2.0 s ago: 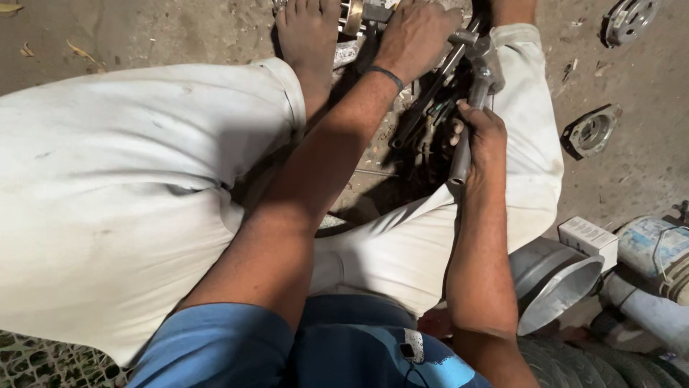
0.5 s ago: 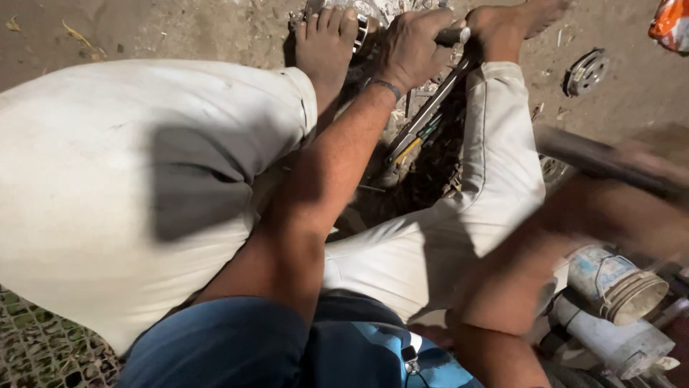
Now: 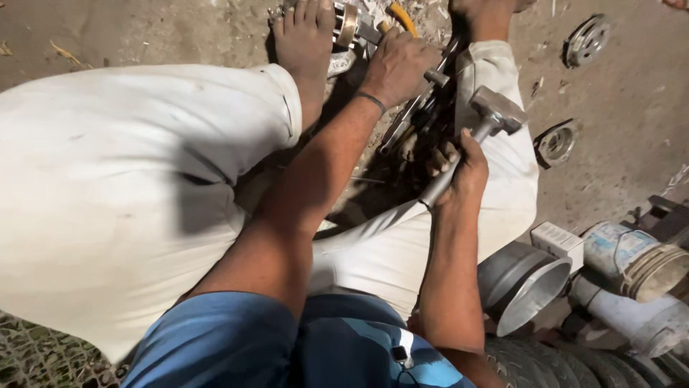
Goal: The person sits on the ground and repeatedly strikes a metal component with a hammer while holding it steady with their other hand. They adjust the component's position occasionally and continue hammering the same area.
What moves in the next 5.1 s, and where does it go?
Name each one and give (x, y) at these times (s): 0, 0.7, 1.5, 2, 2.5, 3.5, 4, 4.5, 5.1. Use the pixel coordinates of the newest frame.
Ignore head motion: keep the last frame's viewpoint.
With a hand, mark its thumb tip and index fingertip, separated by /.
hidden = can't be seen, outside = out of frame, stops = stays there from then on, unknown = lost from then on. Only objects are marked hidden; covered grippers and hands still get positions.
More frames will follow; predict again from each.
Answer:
steel-handled sledge hammer: (481, 131) (465, 126) (461, 123) (577, 163) (472, 123) (471, 127) (469, 126) (465, 127) (448, 109)
steel chisel: (404, 57) (399, 56) (409, 55) (402, 52) (408, 58) (420, 71) (421, 68) (421, 65) hidden
left hand: (422, 68)/(434, 57) (420, 61)/(427, 53) (416, 56)/(426, 46) (411, 56)/(423, 44) unknown
right hand: (467, 130)/(463, 145) (451, 126)/(449, 138) (446, 127)/(445, 139) (549, 156)/(562, 160) (429, 129)/(439, 134) (439, 135)/(443, 146) (437, 136)/(441, 147) (433, 138)/(438, 147) (415, 130)/(430, 146)

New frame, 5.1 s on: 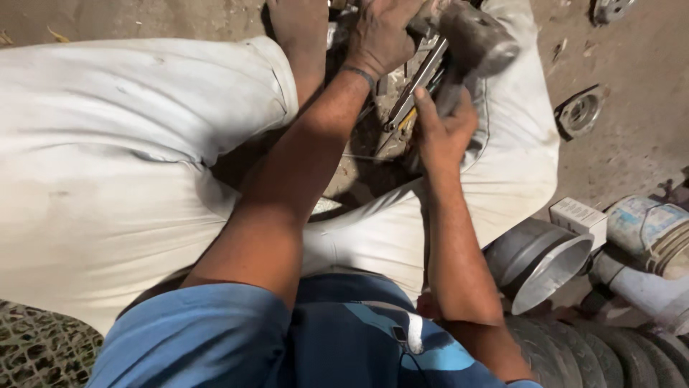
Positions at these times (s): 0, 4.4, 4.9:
steel-handled sledge hammer: (458, 70) (535, 26) (527, 63)
right hand: (421, 95)/(438, 112) (470, 50)/(483, 60) outside

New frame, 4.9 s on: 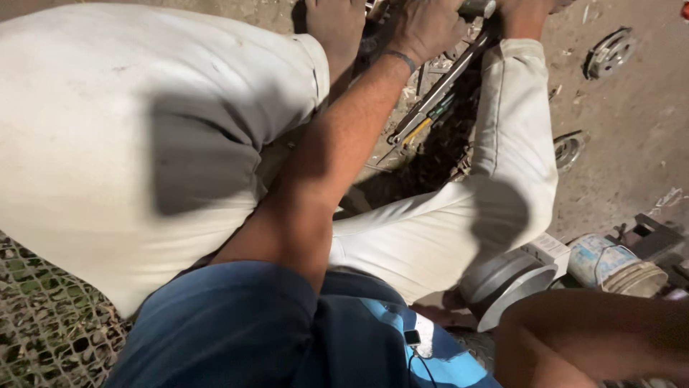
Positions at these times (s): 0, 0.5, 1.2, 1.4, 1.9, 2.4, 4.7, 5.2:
steel-handled sledge hammer: (536, 104) (524, 130) (514, 114) (514, 115) (518, 118) hidden (508, 127) (509, 123)
steel chisel: hidden (462, 13) (457, 47) (459, 43) (459, 33) (459, 28) hidden (448, 38)
right hand: outside (474, 138)/(480, 145) (472, 124)/(475, 138) (472, 125)/(474, 137) (473, 132)/(477, 135) (606, 182)/(621, 190) (462, 138)/(466, 145) (628, 205)/(635, 217)

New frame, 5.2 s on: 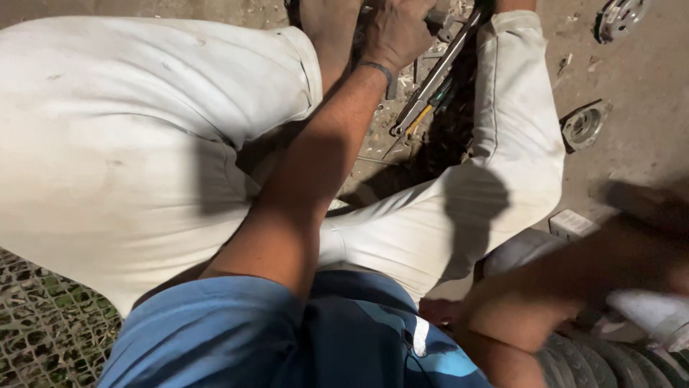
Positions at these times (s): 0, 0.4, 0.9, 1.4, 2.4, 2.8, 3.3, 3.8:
steel-handled sledge hammer: (504, 93) (504, 89) (517, 97) (505, 94) (509, 106) (511, 96) (505, 92) hidden
steel chisel: (433, 17) (432, 23) (427, 45) (425, 38) (400, 31) (432, 37) (433, 12) outside
left hand: (425, 18)/(436, 2) (425, 24)/(438, 6) (418, 38)/(430, 31) (415, 34)/(432, 20) (436, 30)/(422, 33) (418, 32)/(433, 24) (415, 17)/(415, 11) (416, 8)/outside
right hand: (648, 163)/(659, 177) (449, 106)/(458, 107) (459, 113)/(468, 126) (453, 116)/(460, 124) (451, 115)/(455, 130) (453, 111)/(458, 130) (448, 115)/(453, 130) (626, 118)/(635, 135)

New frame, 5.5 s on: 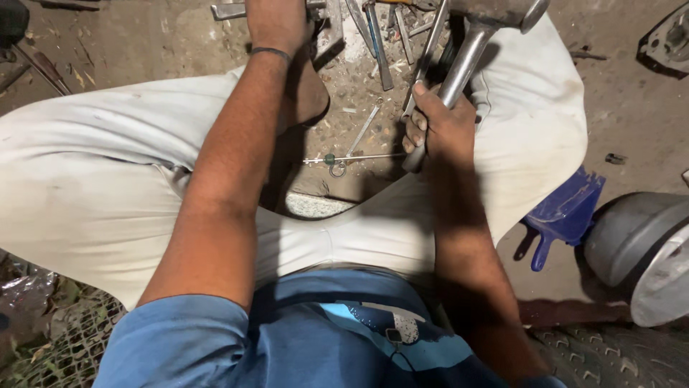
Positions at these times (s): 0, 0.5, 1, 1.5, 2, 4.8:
steel-handled sledge hammer: (470, 52) (462, 54) (454, 47) (432, 46) (587, 11) (445, 56)
steel chisel: hidden hidden (399, 1) (398, 7) outside hidden
right hand: (417, 85)/(429, 102) (415, 87)/(426, 105) (411, 89)/(416, 99) (397, 90)/(403, 99) (500, 66)/(521, 84) (395, 96)/(404, 110)

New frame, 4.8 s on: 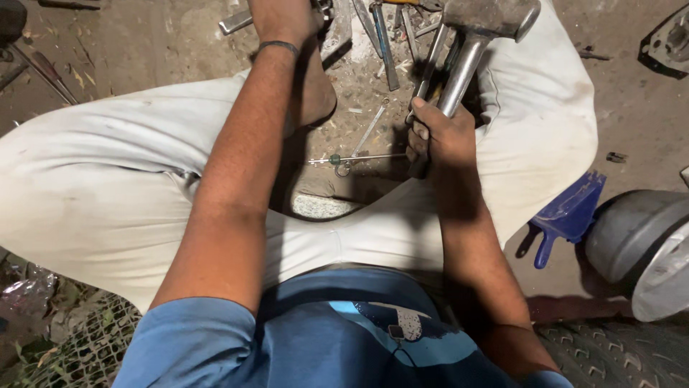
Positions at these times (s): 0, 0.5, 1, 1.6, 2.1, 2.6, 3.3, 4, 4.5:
steel-handled sledge hammer: (468, 59) (467, 62) (469, 55) (457, 55) (454, 55) (454, 54) (458, 55) (461, 60) (462, 64)
steel chisel: hidden hidden hidden (380, 21) (407, 25) (403, 21) (403, 10) (391, 0) (390, 5)
right hand: (416, 100)/(425, 114) (417, 101)/(424, 115) (420, 100)/(427, 112) (413, 102)/(420, 112) (412, 102)/(416, 112) (411, 103)/(420, 115) (415, 108)/(426, 118) (598, 42)/(634, 39) (415, 115)/(422, 112)

